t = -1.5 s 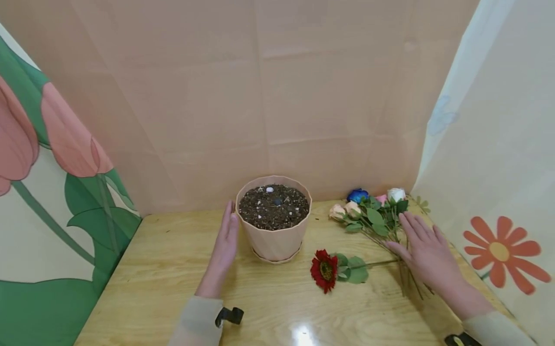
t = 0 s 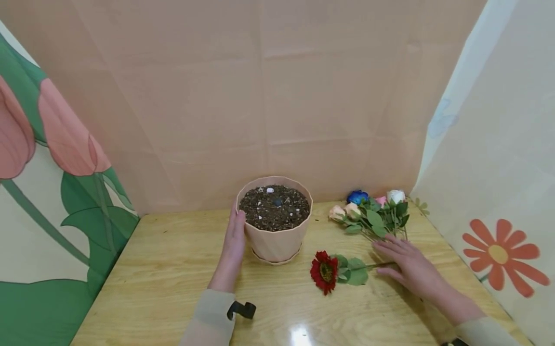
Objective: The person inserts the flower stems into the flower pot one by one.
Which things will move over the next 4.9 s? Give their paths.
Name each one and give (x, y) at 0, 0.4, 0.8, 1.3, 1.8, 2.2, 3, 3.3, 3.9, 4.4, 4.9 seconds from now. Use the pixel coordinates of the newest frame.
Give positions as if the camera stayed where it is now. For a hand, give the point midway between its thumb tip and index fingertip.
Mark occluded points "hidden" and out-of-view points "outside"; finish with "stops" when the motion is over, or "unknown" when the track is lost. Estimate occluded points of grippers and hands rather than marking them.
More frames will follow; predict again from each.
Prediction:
red sunflower with stem: (326, 272) (326, 272) (326, 272) (326, 272) (325, 266) (327, 256) (345, 223) (360, 206) (371, 178) (362, 146) (359, 110)
right hand: (384, 259) (382, 261) (382, 265) (382, 266) (382, 265) (384, 260) (383, 245) (384, 239) (375, 227) (361, 206) (353, 181)

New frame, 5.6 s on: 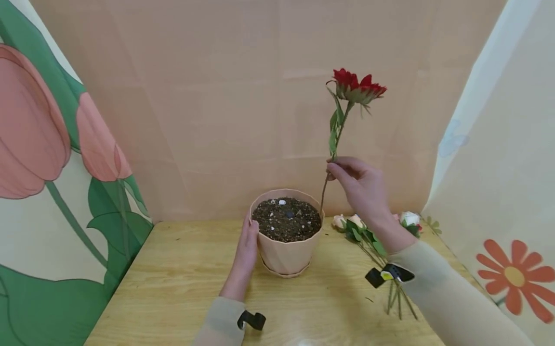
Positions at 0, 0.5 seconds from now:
red sunflower with stem: (356, 92) (323, 110)
right hand: (337, 164) (309, 166)

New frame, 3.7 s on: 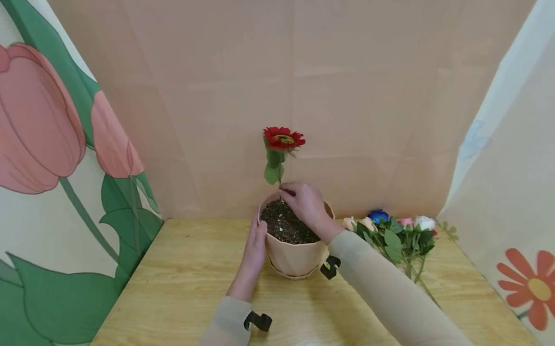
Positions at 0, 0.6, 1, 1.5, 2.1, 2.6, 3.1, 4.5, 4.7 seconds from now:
red sunflower with stem: (283, 142) (269, 142) stops
right hand: (289, 191) (289, 190) (289, 190) (299, 186) (333, 190) (364, 200) (385, 214) (428, 257) (428, 259)

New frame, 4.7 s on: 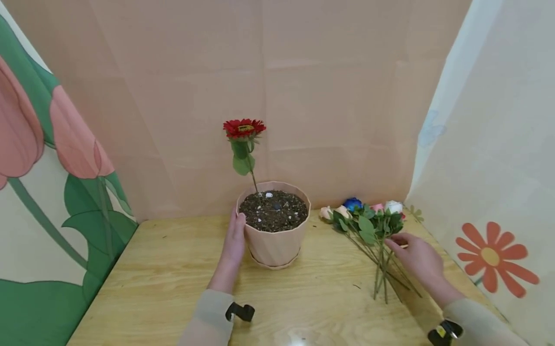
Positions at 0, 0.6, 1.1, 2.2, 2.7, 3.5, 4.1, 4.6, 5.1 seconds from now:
white rose with stem: (394, 208) (394, 208) (394, 208) (394, 213) (392, 198) (368, 176) (361, 155) (354, 112) (339, 80)
right hand: (398, 240) (396, 244) (392, 245) (399, 244) (399, 236) (375, 226) (366, 211) (353, 179) (330, 154)

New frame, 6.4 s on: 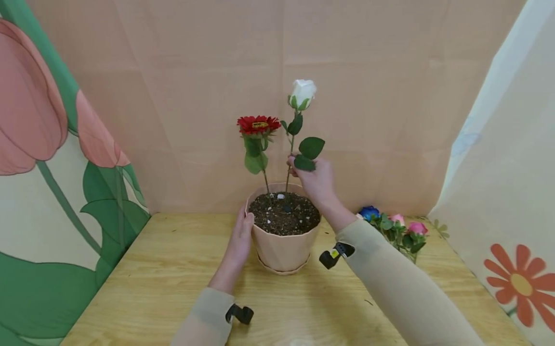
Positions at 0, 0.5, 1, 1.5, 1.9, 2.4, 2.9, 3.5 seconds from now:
white rose with stem: (302, 96) (292, 104) (292, 110) (289, 111) (294, 111) (299, 100) (297, 106) (295, 114)
right hand: (299, 158) (294, 165) (293, 172) (294, 176) (295, 180) (297, 172) (295, 172) (294, 179)

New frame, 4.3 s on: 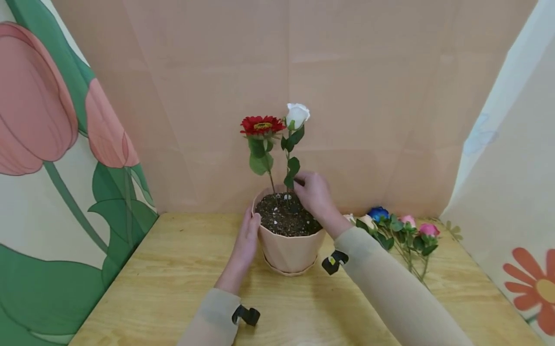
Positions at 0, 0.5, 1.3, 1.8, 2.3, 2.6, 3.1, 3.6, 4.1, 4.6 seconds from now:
right hand: (298, 181) (298, 181) (310, 179) (363, 184) (407, 203) (426, 217) (445, 239) (446, 252) (443, 258) (440, 259)

